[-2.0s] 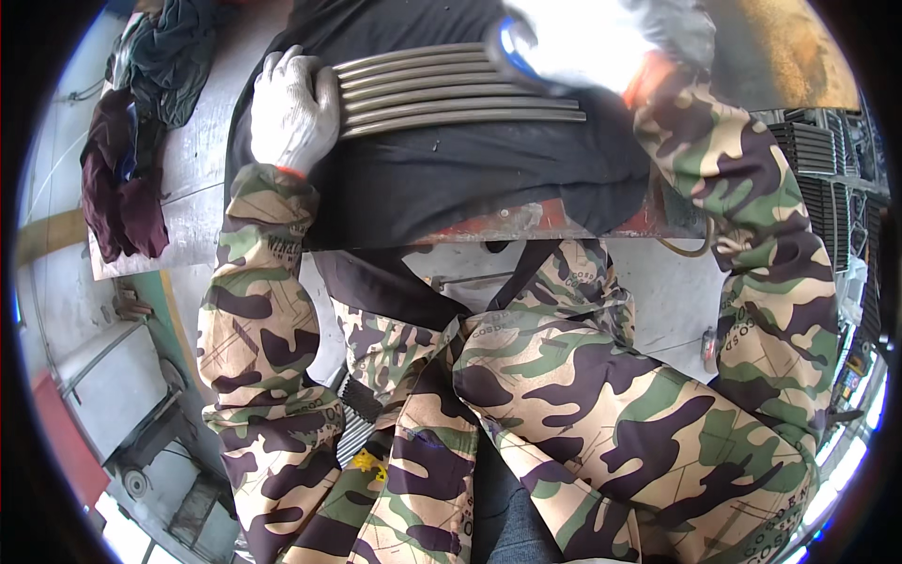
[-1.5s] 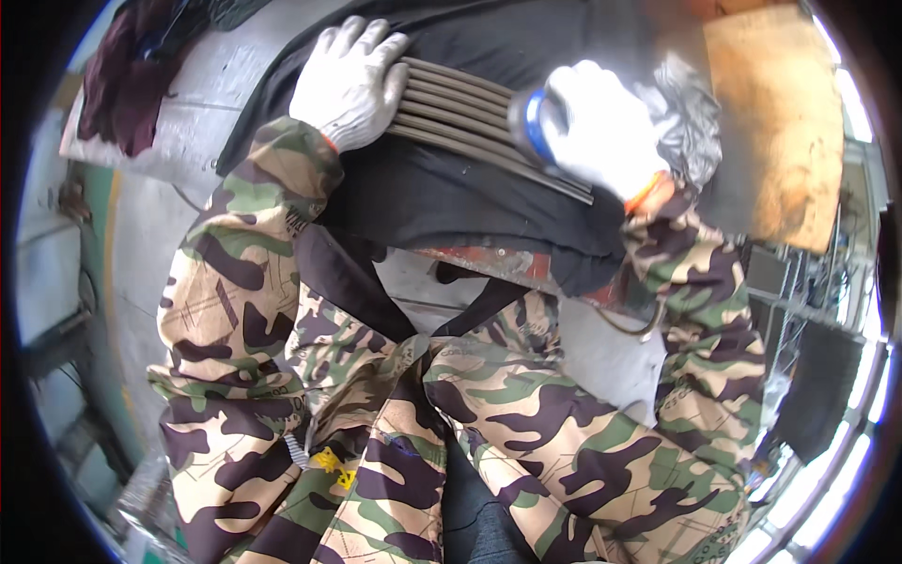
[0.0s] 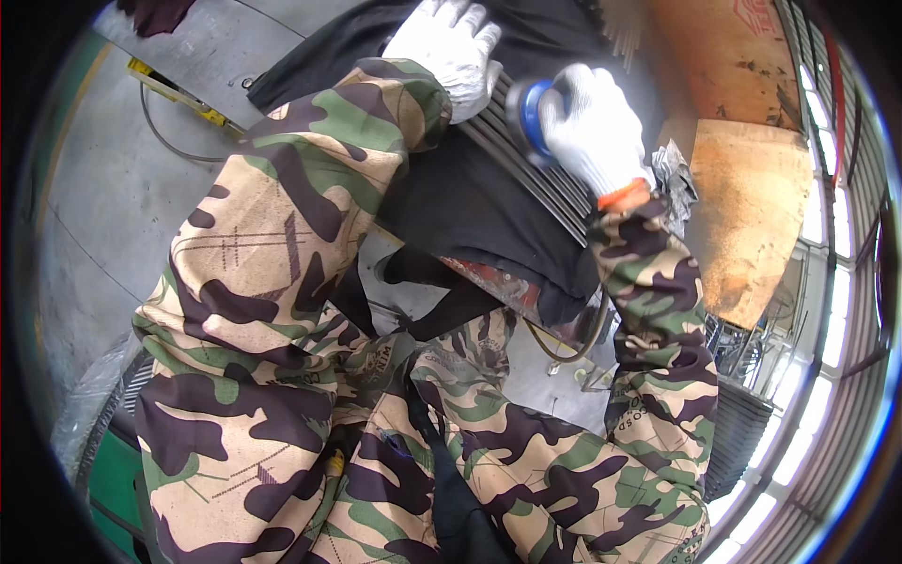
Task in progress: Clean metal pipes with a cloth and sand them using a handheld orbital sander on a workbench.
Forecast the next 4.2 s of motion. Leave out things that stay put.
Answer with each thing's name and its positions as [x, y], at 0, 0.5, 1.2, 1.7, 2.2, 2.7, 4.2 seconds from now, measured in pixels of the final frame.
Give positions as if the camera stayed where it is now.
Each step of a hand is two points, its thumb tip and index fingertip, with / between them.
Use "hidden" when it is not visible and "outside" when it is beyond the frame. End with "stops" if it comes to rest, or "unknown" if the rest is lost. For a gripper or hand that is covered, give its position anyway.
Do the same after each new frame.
blue handheld orbital sander: [545, 117] [541, 135] [544, 118] [541, 132] [551, 114] [556, 136] [557, 128]
left hand: [493, 61]/[492, 19] [496, 52]/[489, 16] [502, 46]/[494, 7] [507, 56]/[507, 16] [511, 38]/[507, 2] [500, 47]/[500, 3] [484, 57]/[483, 18]
right hand: [547, 102]/[559, 92] [549, 114]/[559, 102] [554, 91]/[563, 82] [552, 104]/[562, 95] [561, 89]/[574, 78] [565, 111]/[577, 101] [566, 109]/[581, 105]

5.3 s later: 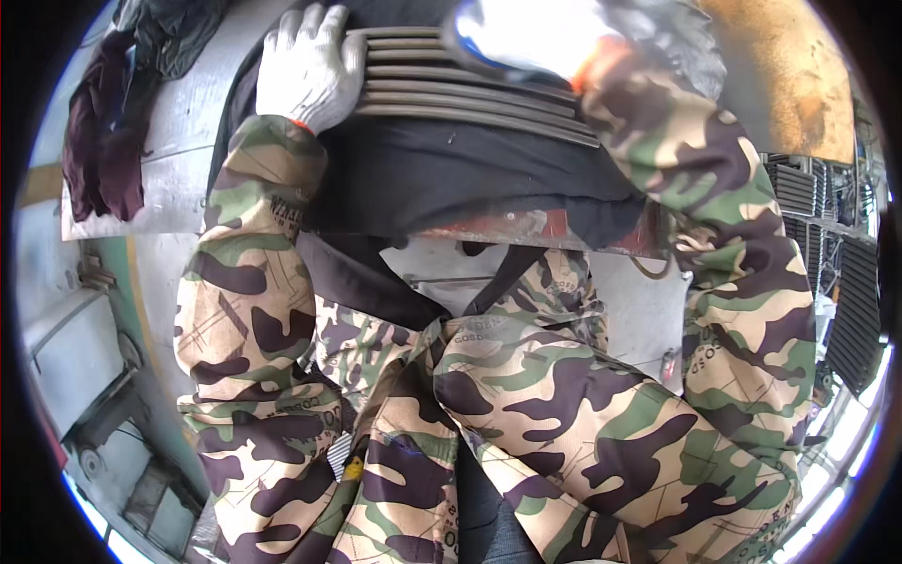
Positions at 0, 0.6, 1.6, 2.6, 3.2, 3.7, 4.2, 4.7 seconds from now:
blue handheld orbital sander: [490, 35] [513, 64] [424, 71] [451, 70] [466, 73] [539, 91] [548, 82] [542, 62]
bunch of metal pipes: [448, 79] [436, 76] [392, 67] [400, 64] [414, 62] [437, 64] [453, 68] [444, 79]
left hand: [349, 44]/[349, 20] [324, 48]/[314, 18] [362, 28]/[351, 2] [352, 15]/[341, 5] [360, 22]/[351, 7] [344, 14]/[332, 0] [345, 22]/outside [338, 58]/[344, 36]
right hand: [477, 2]/outside [514, 43]/[524, 31] [418, 48]/[416, 30] [445, 47]/[448, 27] [463, 52]/[466, 33] [537, 68]/[539, 49] [548, 65]/[551, 43] [537, 49]/[534, 28]

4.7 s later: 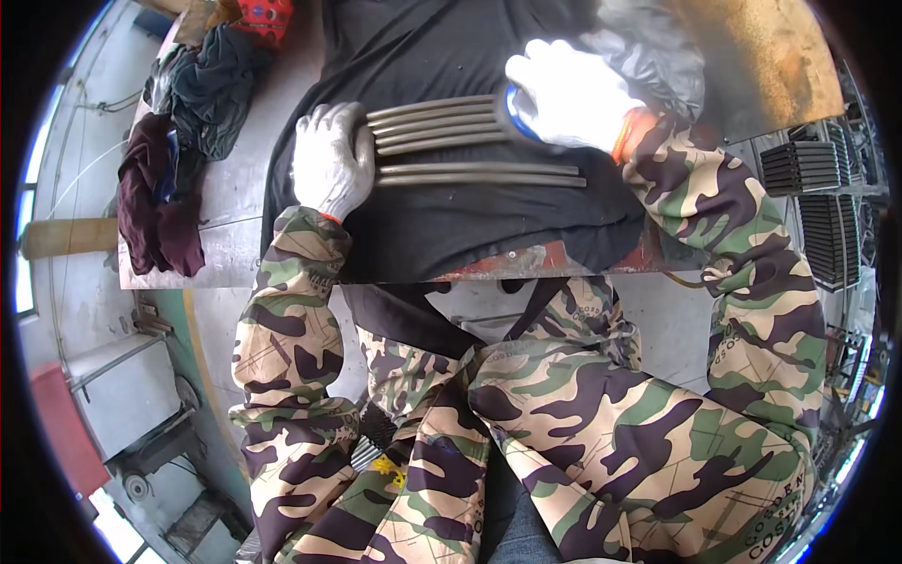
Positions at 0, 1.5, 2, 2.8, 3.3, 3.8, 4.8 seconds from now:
blue handheld orbital sander: [533, 107] [443, 124] [431, 108] [445, 125] [444, 115] [448, 113] [429, 125]
bunch of metal pipes: [454, 137] [406, 163] [405, 160] [416, 153] [412, 152] [416, 149] [407, 144]
left hand: [361, 129]/[363, 109] [351, 146]/[342, 116] [344, 139]/[318, 119] [362, 129]/[344, 102] [362, 123]/[343, 99] [361, 122]/[345, 97] [362, 109]/[341, 88]
right hand: [525, 96]/[519, 77] [435, 131]/[432, 117] [421, 121]/[417, 102] [429, 106]/[426, 87] [431, 99]/[433, 83] [431, 97]/[432, 76] [410, 113]/[415, 94]

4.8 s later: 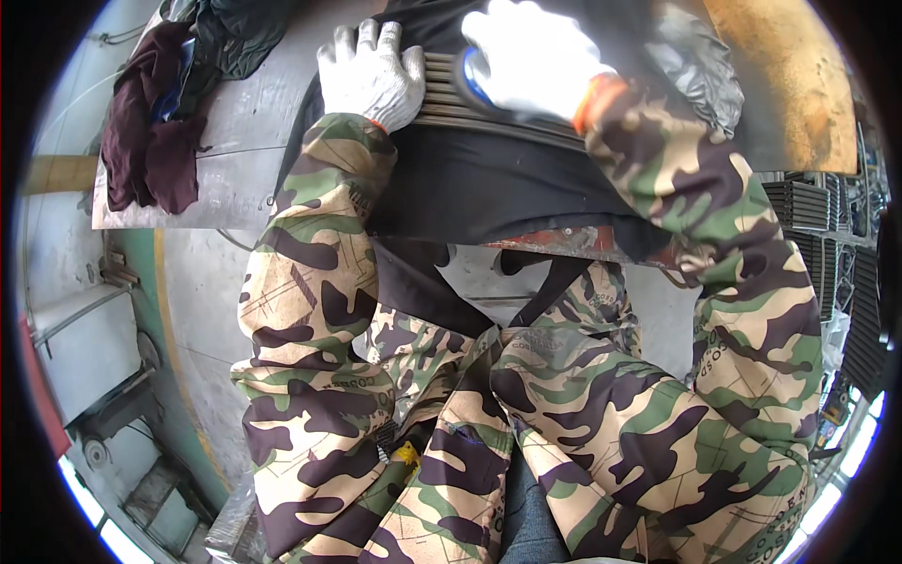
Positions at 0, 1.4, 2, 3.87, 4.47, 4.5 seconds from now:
blue handheld orbital sander: [493, 75] [545, 71] [522, 58] [520, 80] [517, 94] [519, 93]
bunch of metal pipes: [451, 93] [481, 93] [478, 92] [474, 110] stops
left hand: [411, 46]/[390, 21] [400, 43]/[397, 27] [400, 47]/[398, 33] [418, 69]/[404, 38] stops
right hand: [478, 56]/[484, 40] [538, 44]/[550, 33] [519, 31]/[523, 18] [504, 47]/[513, 33] [509, 60]/[514, 46] [512, 64]/[517, 49]

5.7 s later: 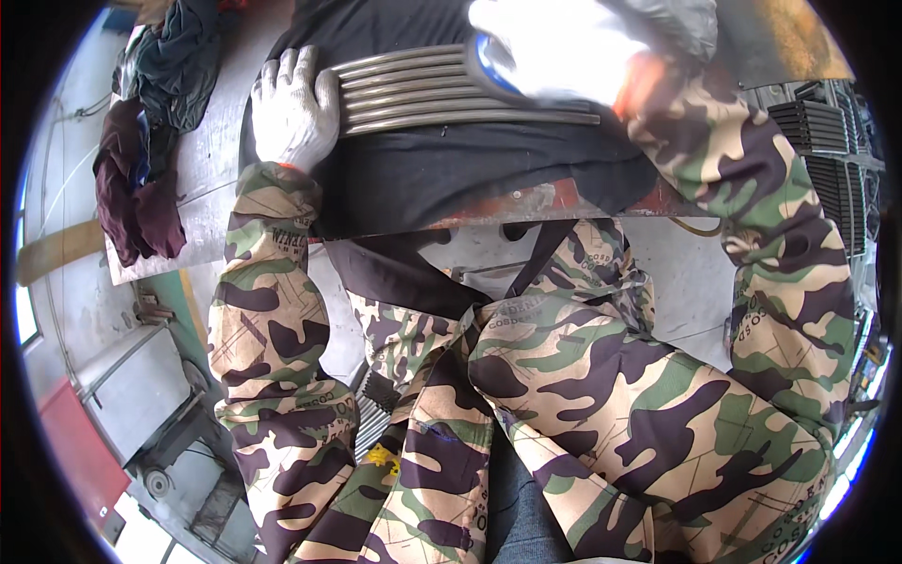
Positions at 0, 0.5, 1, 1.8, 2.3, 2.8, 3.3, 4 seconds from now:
blue handheld orbital sander: [507, 61] [525, 50] [488, 46] [417, 74] [418, 58] [421, 85] [413, 46] [419, 67]
bunch of metal pipes: [437, 86] [444, 81] [434, 83] [396, 81] [398, 77] stops
left hand: [322, 73]/[309, 49] [331, 69]/[316, 42] [331, 65]/[316, 44] [343, 46]/[313, 25] [344, 42]/[314, 23] [343, 43]/[314, 25] [343, 41]/[312, 20] [336, 31]/[303, 18]
right hand: [497, 33]/[504, 16] [517, 33]/[525, 15] [473, 34]/[483, 16] [400, 48]/[407, 26] [406, 51]/[408, 29] [403, 51]/[390, 30] [395, 27]/[406, 6] [398, 41]/[410, 21]

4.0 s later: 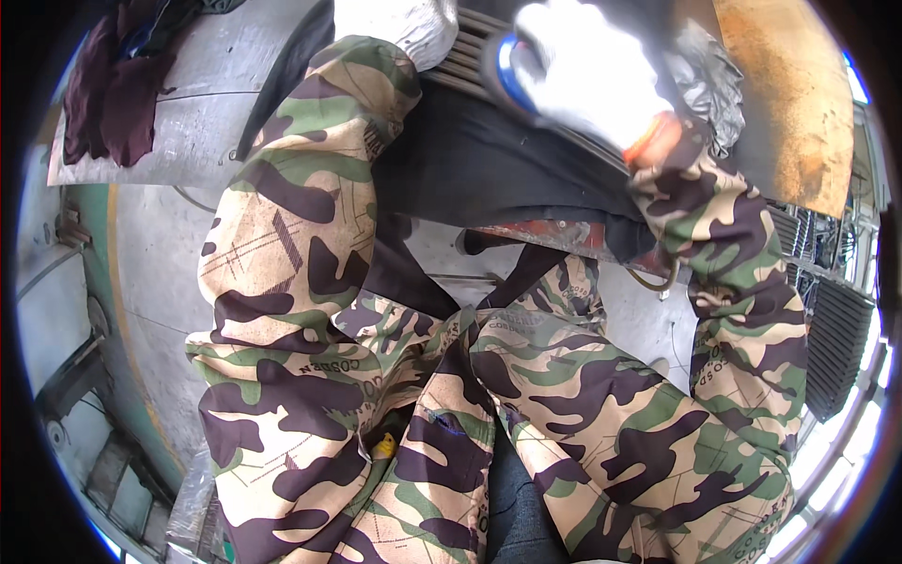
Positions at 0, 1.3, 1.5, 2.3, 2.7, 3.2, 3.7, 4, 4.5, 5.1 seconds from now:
blue handheld orbital sander: [523, 70] [580, 76] [566, 84] [541, 64] [531, 47] [528, 59] [529, 48] [533, 56] [572, 64] [601, 77]
bunch of metal pipes: [471, 59] [502, 69] [494, 67] [475, 80] [473, 74] [469, 70] [479, 74] [479, 72] [488, 74] [496, 76]
left hand: outside outside [428, 3]/outside [409, 21]/outside [422, 15]/outside [426, 11]/outside [427, 8]/outside stops
right hand: [520, 37]/[538, 26] [577, 48]/[593, 39] [572, 63]/[587, 54] [540, 42]/[540, 26] [525, 25]/[524, 8] [523, 33]/[522, 17] [530, 26]/[537, 20] [522, 28]/[528, 8] [573, 44]/[583, 35] [599, 61]/[606, 46]

